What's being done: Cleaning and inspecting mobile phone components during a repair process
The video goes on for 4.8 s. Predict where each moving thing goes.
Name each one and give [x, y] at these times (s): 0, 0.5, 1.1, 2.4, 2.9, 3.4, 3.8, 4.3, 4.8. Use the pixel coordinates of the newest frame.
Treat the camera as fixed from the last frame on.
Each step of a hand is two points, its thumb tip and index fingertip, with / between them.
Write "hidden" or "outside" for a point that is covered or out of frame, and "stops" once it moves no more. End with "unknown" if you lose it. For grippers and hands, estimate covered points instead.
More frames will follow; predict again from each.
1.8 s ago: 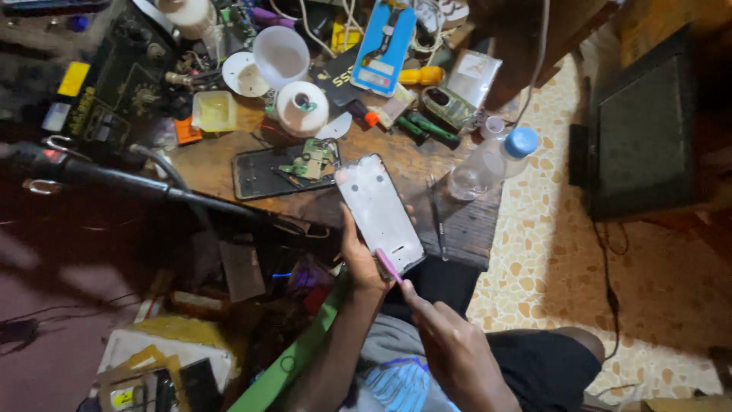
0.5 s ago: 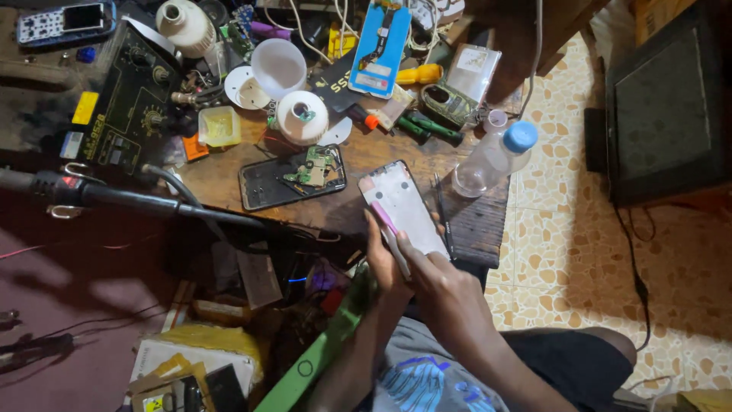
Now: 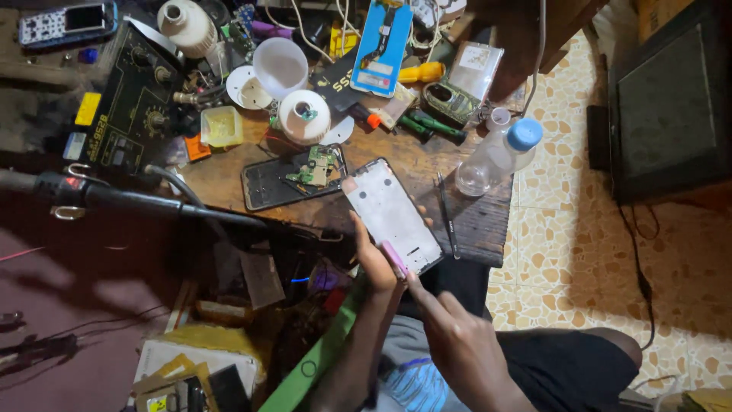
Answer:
phone frame with silver plate: [392, 219] [398, 217] [397, 219] [398, 214] [398, 212] [396, 207] [399, 206] [374, 235] [376, 234]
pink toothbrush: [406, 275] [409, 234] [421, 252] [432, 241] [445, 234] [455, 257] [433, 196] [479, 278] [474, 302]
left hand: [354, 212]/[394, 191] [364, 215]/[414, 204] [362, 211]/[409, 197] [362, 208]/[416, 196] [362, 207]/[401, 183] [363, 203]/[392, 183] [364, 190]/[391, 178] [329, 231]/[368, 191] [331, 229]/[373, 188]
right hand: [427, 314]/[410, 274] [432, 278]/[414, 239] [445, 289]/[422, 251] [454, 279]/[436, 241] [455, 268]/[447, 233] [470, 300]/[460, 258] [450, 237]/[435, 202] [486, 311]/[485, 278] [484, 335]/[479, 299]

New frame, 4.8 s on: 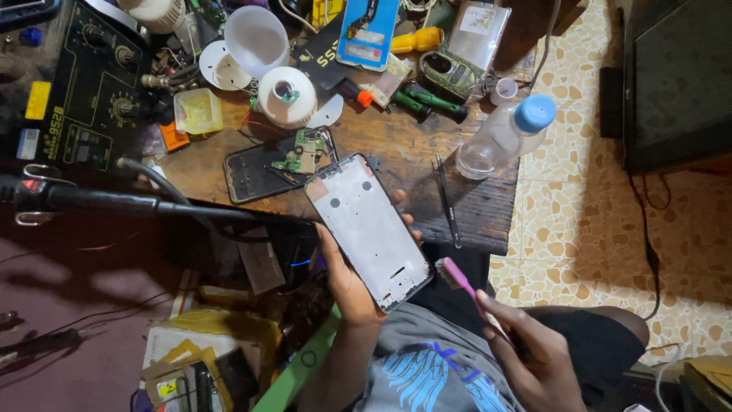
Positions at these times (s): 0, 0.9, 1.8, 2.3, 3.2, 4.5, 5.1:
phone frame with silver plate: [368, 232] [391, 215] [442, 249] [439, 249] [441, 271] [448, 282] [458, 310]
pink toothbrush: [476, 298] [431, 300] [439, 278] [438, 272] [498, 241] [512, 301] [537, 314]
left hand: [318, 230]/[364, 181] [348, 226]/[412, 189] [404, 246]/[467, 235] [401, 246]/[433, 229] [403, 265]/[447, 247] [419, 246]/[472, 258] [470, 322]/[480, 258]
right hand: [487, 333]/[481, 296] [458, 335]/[433, 298] [454, 334]/[447, 286] [456, 330]/[447, 275] [501, 300]/[504, 251] [493, 326]/[492, 310] [503, 338]/[503, 322]

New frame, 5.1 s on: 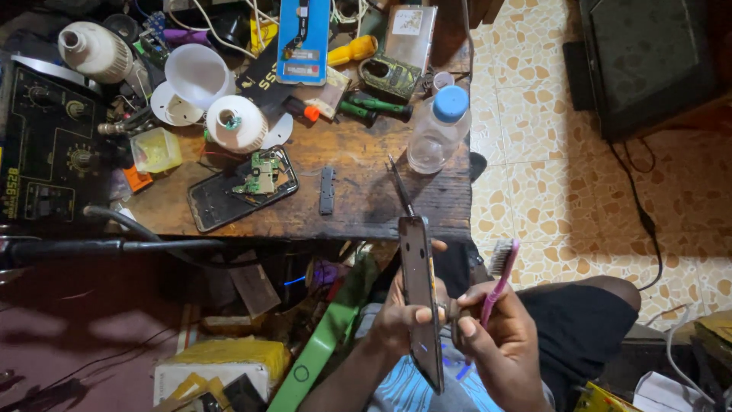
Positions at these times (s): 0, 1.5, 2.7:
phone frame with silver plate: [421, 301] [414, 316] [430, 306]
pink toothbrush: [495, 293] [493, 347] [497, 241]
left hand: [429, 311]/[440, 247] [420, 363]/[449, 269] [409, 319]/[471, 270]
right hand: [464, 322]/[465, 306] [438, 375]/[443, 351] [464, 268]/[458, 241]

